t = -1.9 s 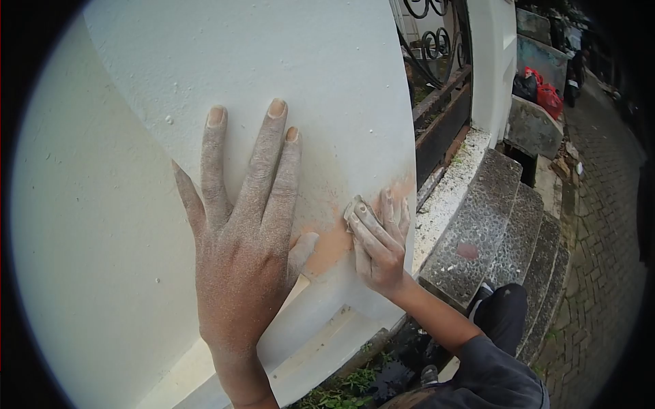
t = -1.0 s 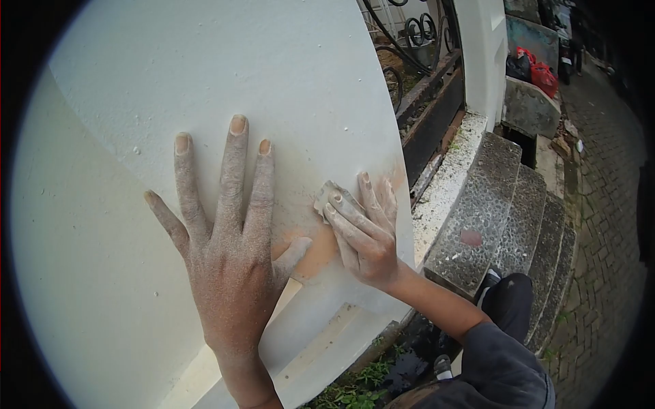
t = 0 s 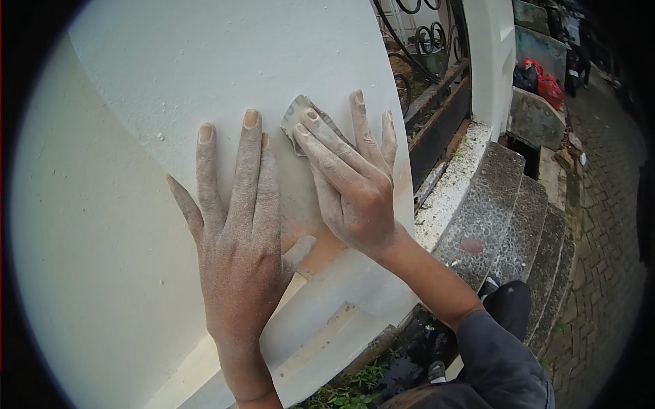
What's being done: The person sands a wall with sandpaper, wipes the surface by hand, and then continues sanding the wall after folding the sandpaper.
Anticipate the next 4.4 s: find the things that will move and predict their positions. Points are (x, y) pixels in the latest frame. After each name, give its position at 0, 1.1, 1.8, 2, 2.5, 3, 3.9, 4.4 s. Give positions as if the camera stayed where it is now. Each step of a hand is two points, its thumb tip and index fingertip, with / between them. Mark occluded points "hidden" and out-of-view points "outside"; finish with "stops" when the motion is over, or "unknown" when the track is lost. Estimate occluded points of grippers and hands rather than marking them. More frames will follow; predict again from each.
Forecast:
worn piece of sandpaper: (304, 121) (308, 123) (314, 132) (350, 221) (331, 135) (344, 190) (340, 168) (332, 180)
right hand: (316, 163)/(295, 143) (327, 175)/(309, 157) (336, 181)/(317, 160) (355, 239)/(342, 226) (338, 175)/(323, 153) (350, 217)/(335, 203) (348, 198)/(331, 180) (337, 204)/(320, 187)

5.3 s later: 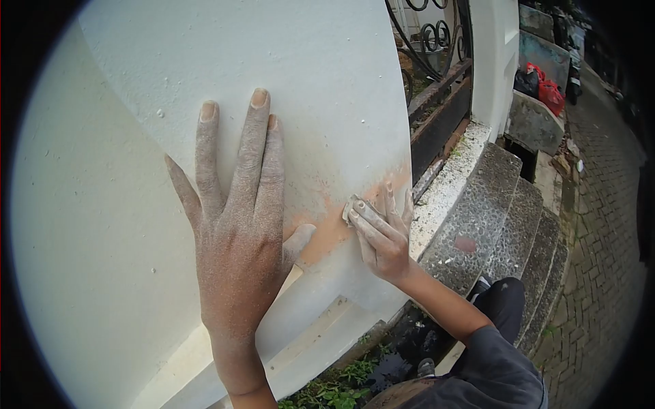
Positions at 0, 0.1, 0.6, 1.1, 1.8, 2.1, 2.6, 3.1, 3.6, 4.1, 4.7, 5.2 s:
worn piece of sandpaper: (353, 210) (344, 145) (341, 165) (352, 197) (343, 205) (334, 181) (344, 183) (328, 127) (346, 207) (337, 141) (397, 168) (366, 135)
left hand: (298, 236)/(271, 124) (298, 236)/(273, 125) (288, 237)/(275, 124) (282, 232)/(276, 125) (283, 237)/(275, 131) (290, 238)/(277, 128) (285, 236)/(274, 127) (284, 238)/(277, 127) (291, 239)/(271, 131) (299, 237)/(268, 130) (291, 242)/(273, 129) (291, 237)/(275, 129)
right hand: (360, 227)/(348, 213) (348, 177)/(335, 160) (346, 197)/(334, 181) (356, 205)/(344, 189) (347, 215)/(333, 200) (334, 210)/(323, 193) (341, 210)/(333, 189) (323, 173)/(314, 143) (339, 224)/(332, 203) (336, 181)/(326, 156) (408, 197)/(406, 160) (378, 183)/(377, 148)

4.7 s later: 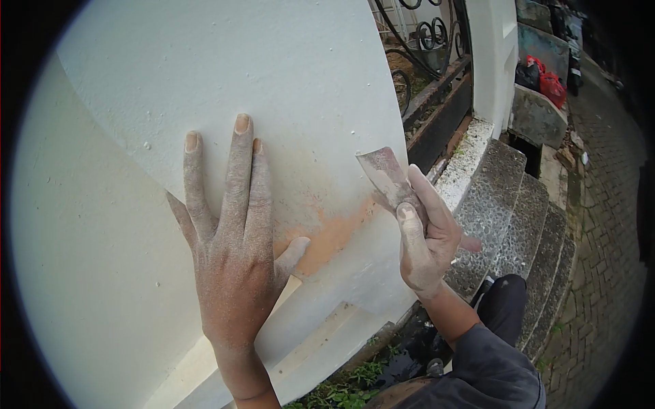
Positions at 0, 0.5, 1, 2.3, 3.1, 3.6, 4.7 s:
worn piece of sandpaper: (389, 179) (353, 149) (304, 148) (311, 146) (305, 145) (322, 185) (311, 156)
left hand: (287, 255)/(259, 149) (286, 251)/(260, 149) (288, 245)/(267, 151) (277, 251)/(256, 148) (286, 243)/(264, 148) stops
right hand: (401, 208)/(398, 170) (368, 197)/(364, 163) (319, 213)/(300, 175) (320, 192)/(311, 162) (310, 227)/(325, 156) (315, 266)/(335, 195) (330, 196)/(328, 169)

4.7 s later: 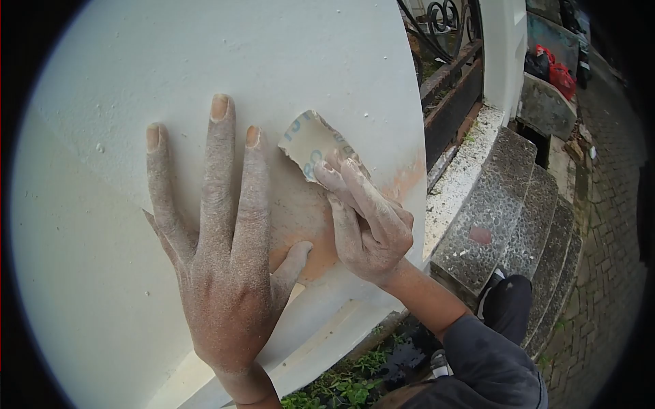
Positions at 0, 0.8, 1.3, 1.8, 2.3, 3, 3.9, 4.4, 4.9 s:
worn piece of sandpaper: (314, 144) (331, 203) (345, 198) (317, 122) (340, 185) (314, 131) (357, 204) (329, 101) (339, 143)
right hand: (338, 193)/(337, 160) (347, 234)/(346, 214) (352, 217)/(353, 188) (344, 188)/(350, 150) (355, 225)/(370, 193) (336, 187)/(347, 137) (363, 217)/(371, 187) (351, 150)/(353, 107) (360, 192)/(362, 159)

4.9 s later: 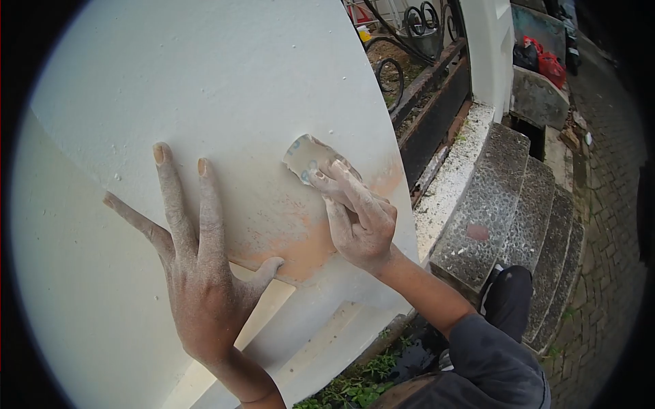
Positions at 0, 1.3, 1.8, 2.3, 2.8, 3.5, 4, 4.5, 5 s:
worn piece of sandpaper: (310, 158) (333, 219) (259, 127) (275, 187) (295, 250) (281, 265) (251, 260) (203, 197) (282, 204)
right hand: (333, 199)/(330, 171) (344, 237)/(339, 221) (290, 169)/(279, 135) (299, 220)/(288, 195) (315, 258)/(304, 247) (302, 273)/(282, 270) (282, 271)/(264, 270) (257, 229)/(227, 220) (312, 217)/(296, 211)

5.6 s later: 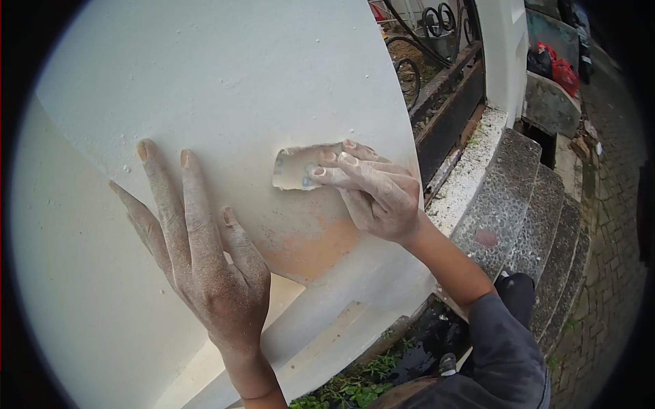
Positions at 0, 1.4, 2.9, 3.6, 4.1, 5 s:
worn piece of sandpaper: (304, 167) (347, 212) (349, 213) (339, 176) (348, 194) (332, 98)
left hand: (206, 219)/(193, 148) (220, 221)/(207, 151) (247, 239)/(218, 167) (259, 234)/(205, 163) (250, 234)/(222, 164) unknown
right hand: (336, 182)/(322, 168) (352, 227)/(360, 196) (355, 232)/(354, 204) (346, 214)/(352, 178) (358, 222)/(364, 191) (344, 154)/(344, 114)

